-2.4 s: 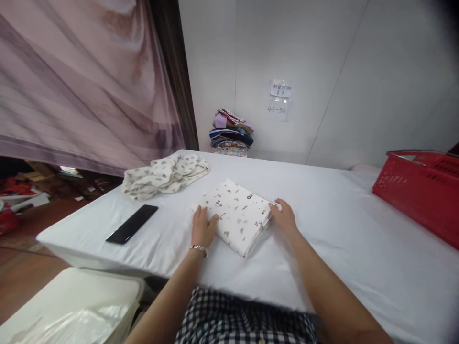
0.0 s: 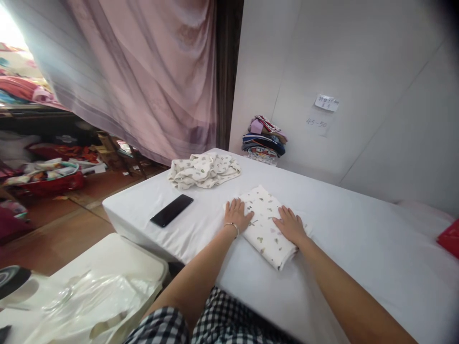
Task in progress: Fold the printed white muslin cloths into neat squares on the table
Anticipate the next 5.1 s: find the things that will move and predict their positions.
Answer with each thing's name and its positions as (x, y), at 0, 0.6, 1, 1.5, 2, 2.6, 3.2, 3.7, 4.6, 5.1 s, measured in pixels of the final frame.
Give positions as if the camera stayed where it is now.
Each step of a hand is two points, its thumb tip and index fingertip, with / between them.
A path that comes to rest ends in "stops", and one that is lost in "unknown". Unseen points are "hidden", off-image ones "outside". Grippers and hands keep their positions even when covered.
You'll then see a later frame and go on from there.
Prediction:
right hand: (275, 218)/(279, 209) (258, 202)/(261, 193) (252, 195)/(255, 188) (258, 202)/(259, 193) (286, 218)/(287, 210) (305, 221)/(302, 220) (298, 222)/(300, 226) (297, 218)/(297, 223) (301, 217)/(298, 220) (303, 215)/(303, 222)

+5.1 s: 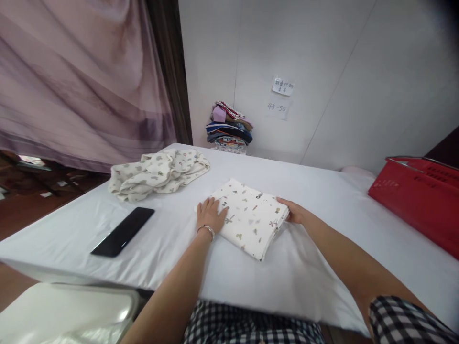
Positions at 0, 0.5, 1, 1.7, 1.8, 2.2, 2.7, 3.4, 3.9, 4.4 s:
right hand: (276, 199)/(277, 206) (276, 200)/(274, 206) (280, 206)/(277, 206) (278, 207)/(279, 197) (272, 202)/(272, 191) unknown

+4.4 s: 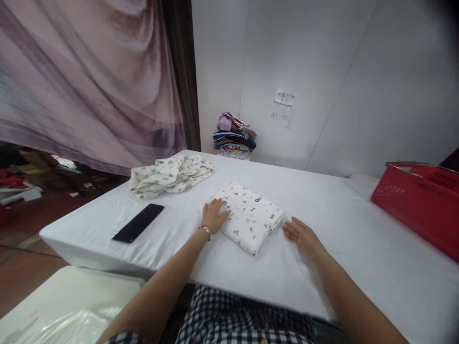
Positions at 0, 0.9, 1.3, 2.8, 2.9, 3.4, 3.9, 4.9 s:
left hand: (229, 211)/(226, 202) (250, 236)/(258, 220) (248, 234)/(257, 219) (268, 203)/(267, 206) (271, 203)/(269, 205) (275, 207)/(271, 208) (272, 205)/(270, 208) (278, 210)/(275, 208)
right hand: (290, 222)/(292, 217) (293, 227)/(284, 226) (282, 220)/(274, 222) (283, 211)/(280, 206) (281, 212)/(278, 206) (279, 215)/(279, 207) (280, 211)/(279, 210) (281, 209)/(281, 211)

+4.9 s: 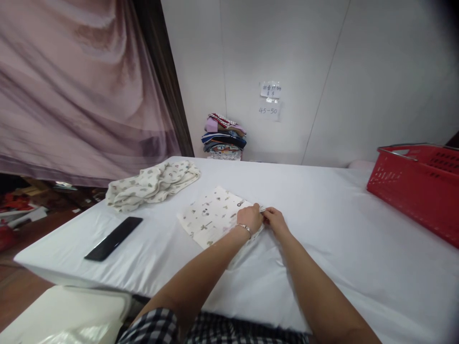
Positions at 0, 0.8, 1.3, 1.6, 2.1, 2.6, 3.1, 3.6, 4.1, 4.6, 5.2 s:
right hand: (262, 212)/(263, 214) (261, 212)/(263, 214) (262, 212)/(263, 214) (262, 212)/(262, 213) (263, 216)/(266, 215) (259, 220)/(260, 212) (260, 214)/(262, 207) (263, 216)/(262, 207) (258, 223)/(258, 214) (261, 214)/(260, 207) (260, 216)/(260, 204)

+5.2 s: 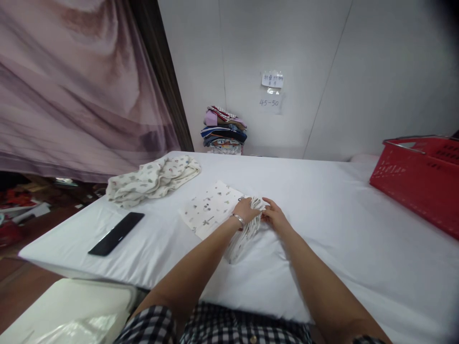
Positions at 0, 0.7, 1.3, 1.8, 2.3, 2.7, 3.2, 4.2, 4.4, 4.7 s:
left hand: (258, 211)/(255, 207) (255, 213)/(255, 209) (252, 206)/(252, 205) (257, 208)/(255, 210) (258, 208)/(255, 209) (257, 208)/(254, 209) (258, 206)/(257, 207) (256, 223)/(261, 211) (256, 227)/(259, 217) (256, 222)/(255, 209)

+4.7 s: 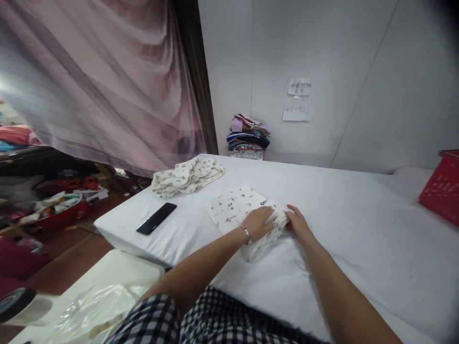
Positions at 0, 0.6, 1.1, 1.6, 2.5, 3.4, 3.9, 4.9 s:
left hand: (276, 225)/(275, 212) (263, 207)/(262, 197) (236, 189)/(233, 192) (234, 193)/(227, 200) (249, 190)/(243, 187) (264, 219)/(263, 206) (277, 261)/(274, 229) (262, 238)/(262, 221)
right hand: (285, 212)/(286, 206) (288, 213)/(289, 206) (289, 212)/(291, 206) (295, 210)/(301, 206) (294, 209)/(297, 206) (293, 207)/(297, 203) (293, 209)/(293, 206) (288, 206)/(303, 206)

